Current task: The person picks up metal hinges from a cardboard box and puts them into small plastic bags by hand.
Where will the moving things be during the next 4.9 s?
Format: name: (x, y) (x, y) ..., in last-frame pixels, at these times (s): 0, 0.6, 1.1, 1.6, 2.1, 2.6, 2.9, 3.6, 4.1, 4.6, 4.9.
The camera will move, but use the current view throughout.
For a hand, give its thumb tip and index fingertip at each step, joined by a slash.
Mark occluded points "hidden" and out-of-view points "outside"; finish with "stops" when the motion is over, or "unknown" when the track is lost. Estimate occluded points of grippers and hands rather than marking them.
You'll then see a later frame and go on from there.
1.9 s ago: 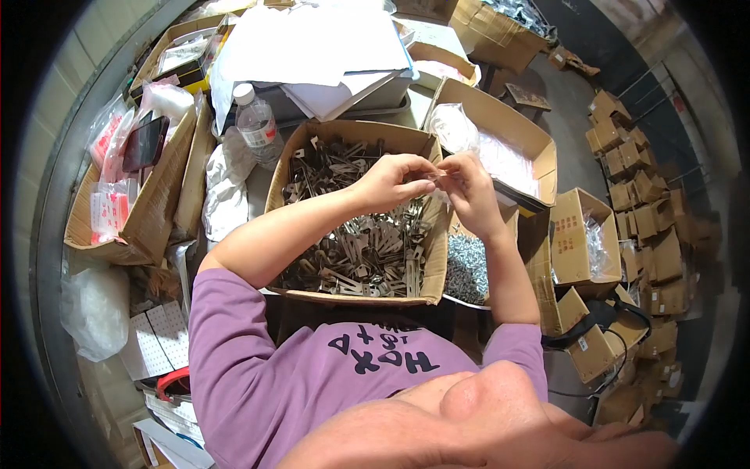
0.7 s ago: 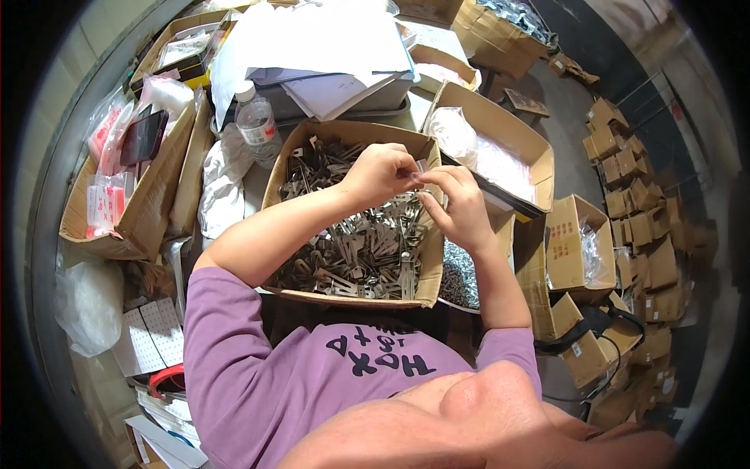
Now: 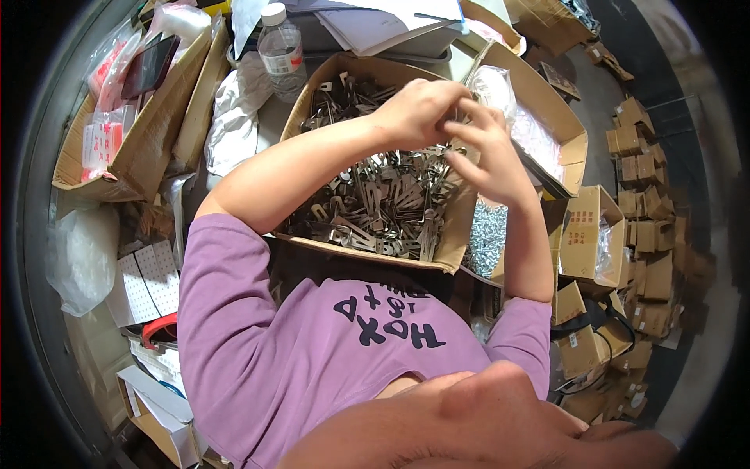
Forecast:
small clear zip bag: (455, 115) (433, 74) (434, 75) (449, 97) (450, 114) (450, 136) (444, 139) (447, 129) (448, 149) (448, 132) (446, 127)
slotted metal hinge: hidden hidden hidden (479, 131) (469, 131) (485, 138) (448, 140) hidden hidden hidden hidden
left hand: (450, 128)/(467, 99) (438, 92)/(436, 63) (443, 94)/(437, 66) (460, 122)/(471, 91) (467, 141)/(475, 106) (459, 168)/(476, 128) (464, 161)/(472, 124) (465, 157)/(474, 120) (454, 175)/(474, 137) (459, 160)/(474, 123) (457, 155)/(473, 118)
right hand: (451, 156)/(447, 130) (430, 158)/(429, 149) (419, 150)/(416, 143) (481, 119)/(488, 116) (477, 135)/(482, 128) (489, 120)/(491, 112) (455, 133)/(457, 130) (481, 195)/(479, 189) (475, 158)/(479, 151) (490, 101)/(480, 91) (483, 97)/(473, 92)

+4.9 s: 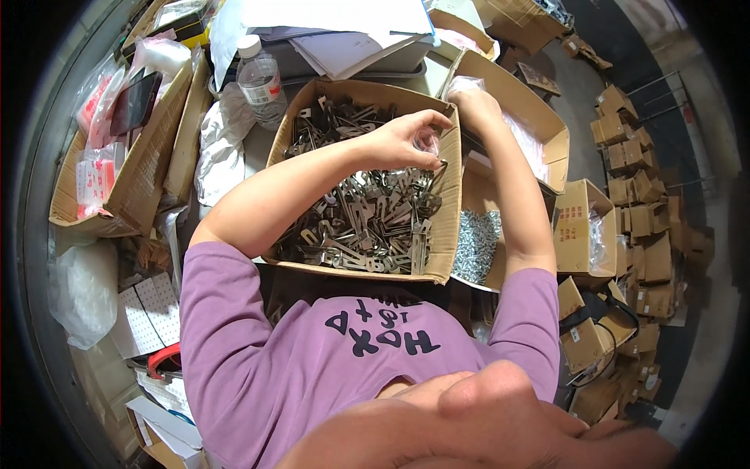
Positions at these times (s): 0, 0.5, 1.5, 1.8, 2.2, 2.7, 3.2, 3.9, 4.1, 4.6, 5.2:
small clear zip bag: (425, 141) (427, 135) (432, 152) (472, 154) hidden hidden hidden hidden hidden hidden hidden
small clear zip bag: hidden hidden hidden hidden hidden hidden hidden (456, 111) (457, 107) (418, 124) (439, 134)
slotted metal hinge: hidden hidden (428, 162) (477, 144) hidden hidden hidden hidden hidden hidden hidden
small white plastic piece: hidden (430, 123) (446, 153) (451, 163) hidden hidden hidden hidden hidden hidden hidden
left hand: (438, 166)/(451, 129) (439, 162)/(443, 121) (441, 135)/(441, 136) (438, 123)/(443, 119) (442, 130)/(448, 118) (433, 128)/(436, 115) (433, 135)/(434, 123) (441, 120)/(443, 124) (431, 108)/(436, 109) (431, 115)/(423, 117) (433, 143)/(430, 131)
right hand: (461, 106)/(450, 102) (441, 126)/(433, 112) (450, 152)/(454, 148) (499, 158)/(500, 163) (608, 172)/(606, 177) (518, 157)/(518, 151) (526, 148)/(529, 145) (475, 133)/(487, 116) (459, 148)/(462, 133) (463, 143)/(464, 133) (449, 158)/(449, 139)

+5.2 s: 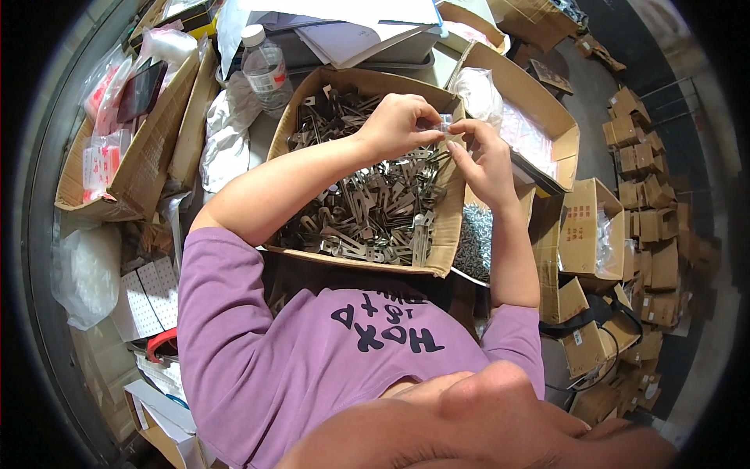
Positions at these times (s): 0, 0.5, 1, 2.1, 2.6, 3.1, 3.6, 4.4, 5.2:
small clear zip bag: (444, 124) (448, 115) (441, 125) (422, 113) (426, 129) (433, 133) (435, 140) (439, 146) (434, 129)
slotted metal hinge: hidden hidden hidden (399, 200) (463, 127) hidden hidden hidden hidden
left hand: (438, 134)/(435, 122) (439, 127)/(438, 117) (444, 131)/(442, 119) (427, 134)/(431, 106) (425, 153)/(438, 126) (447, 163)/(456, 138) (446, 169)/(454, 145) (447, 175)/(458, 150) (444, 157)/(454, 133)
right hand: (453, 149)/(454, 130) (451, 156)/(460, 124) (449, 161)/(446, 133) (419, 209)/(407, 202) (458, 140)/(463, 109) (481, 175)/(481, 171) (482, 210)/(481, 204) (498, 104)/(494, 96) (472, 90)/(474, 88)

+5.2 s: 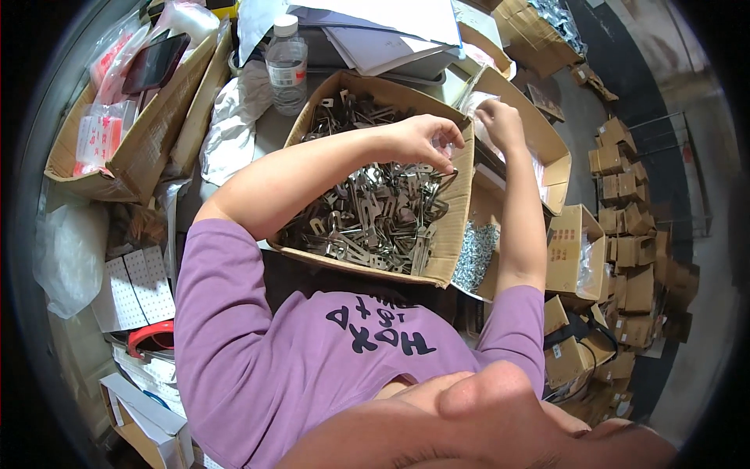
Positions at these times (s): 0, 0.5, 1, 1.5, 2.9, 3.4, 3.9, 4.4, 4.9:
small clear zip bag: (443, 145) (445, 150) (441, 163) (459, 167) hidden hidden hidden hidden hidden
small clear zip bag: hidden hidden hidden hidden (497, 145) (439, 124) (443, 138) (455, 146) (455, 141)
slotted metal hinge: hidden hidden (436, 171) (462, 182) hidden hidden hidden hidden hidden
small white plastic piece: hidden (449, 148) (446, 159) (443, 170) hidden hidden hidden hidden hidden
left hand: (450, 173)/(460, 151) (449, 177)/(463, 156) (454, 150)/(451, 151) (459, 150)/(458, 150) (457, 172)/(462, 151) (447, 121)/(451, 118) (447, 147)/(443, 144) (449, 154)/(448, 139) (444, 152)/(456, 131)
right hand: (478, 111)/(479, 109) (460, 158)/(457, 147) (460, 159)/(462, 155) (489, 181)/(490, 187) (512, 147)/(515, 138) (466, 159)/(467, 154) (469, 159)/(472, 151) (463, 160)/(467, 149) (433, 177)/(439, 158)

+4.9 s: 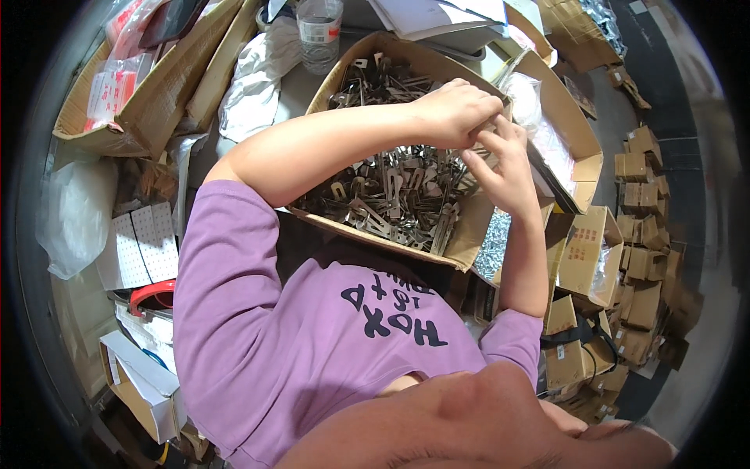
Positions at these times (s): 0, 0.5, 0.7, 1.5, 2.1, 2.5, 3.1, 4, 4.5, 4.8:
small clear zip bag: (492, 121) (473, 85) (471, 87) (466, 88) (481, 132) (477, 132) (477, 140) (473, 154) (472, 150) (477, 147)
slotted metal hinge: hidden (379, 151) (380, 148) (392, 139) (491, 126) hidden hidden hidden hidden hidden
small silver screws: hidden hidden hidden hidden hidden hidden (508, 193) (505, 170) hidden hidden
left hand: (479, 131)/(495, 111) (468, 101)/(471, 83) (466, 103)/(469, 85) (464, 106)/(468, 86) (482, 161)/(490, 138) (487, 163)/(494, 140) (479, 170)/(489, 148) (469, 181)/(485, 161) (472, 175)/(484, 157) (474, 172)/(487, 152)
right hand: (466, 155)/(474, 136) (382, 164)/(382, 145) (385, 163)/(378, 141) (391, 165)/(383, 144) (506, 133)/(510, 115) (499, 208)/(495, 193) (507, 198)/(507, 187) (505, 178)/(508, 173) (512, 97)/(506, 87) (505, 98)/(503, 95)

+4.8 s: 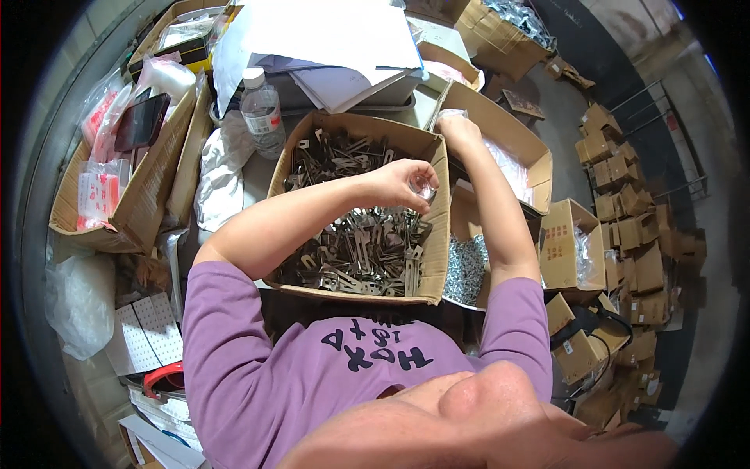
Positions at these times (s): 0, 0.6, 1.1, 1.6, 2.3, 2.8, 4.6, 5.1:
small clear zip bag: (423, 189) (423, 182) (422, 178) (419, 201) (526, 203) hidden hidden hidden
left hand: (425, 212)/(434, 190) (427, 205)/(433, 181) (432, 201)/(444, 175) (431, 181)/(431, 182) (424, 174)/(426, 167) (421, 187)/(423, 175) (431, 161)/(424, 162) (417, 175)/(431, 145)
right hand: (443, 133)/(441, 131) (456, 125)/(455, 121) (434, 196)/(433, 188) (438, 189)/(440, 185) (561, 200)/(556, 205) (511, 176)/(511, 171) (452, 172)/(450, 169) (418, 204)/(421, 181)

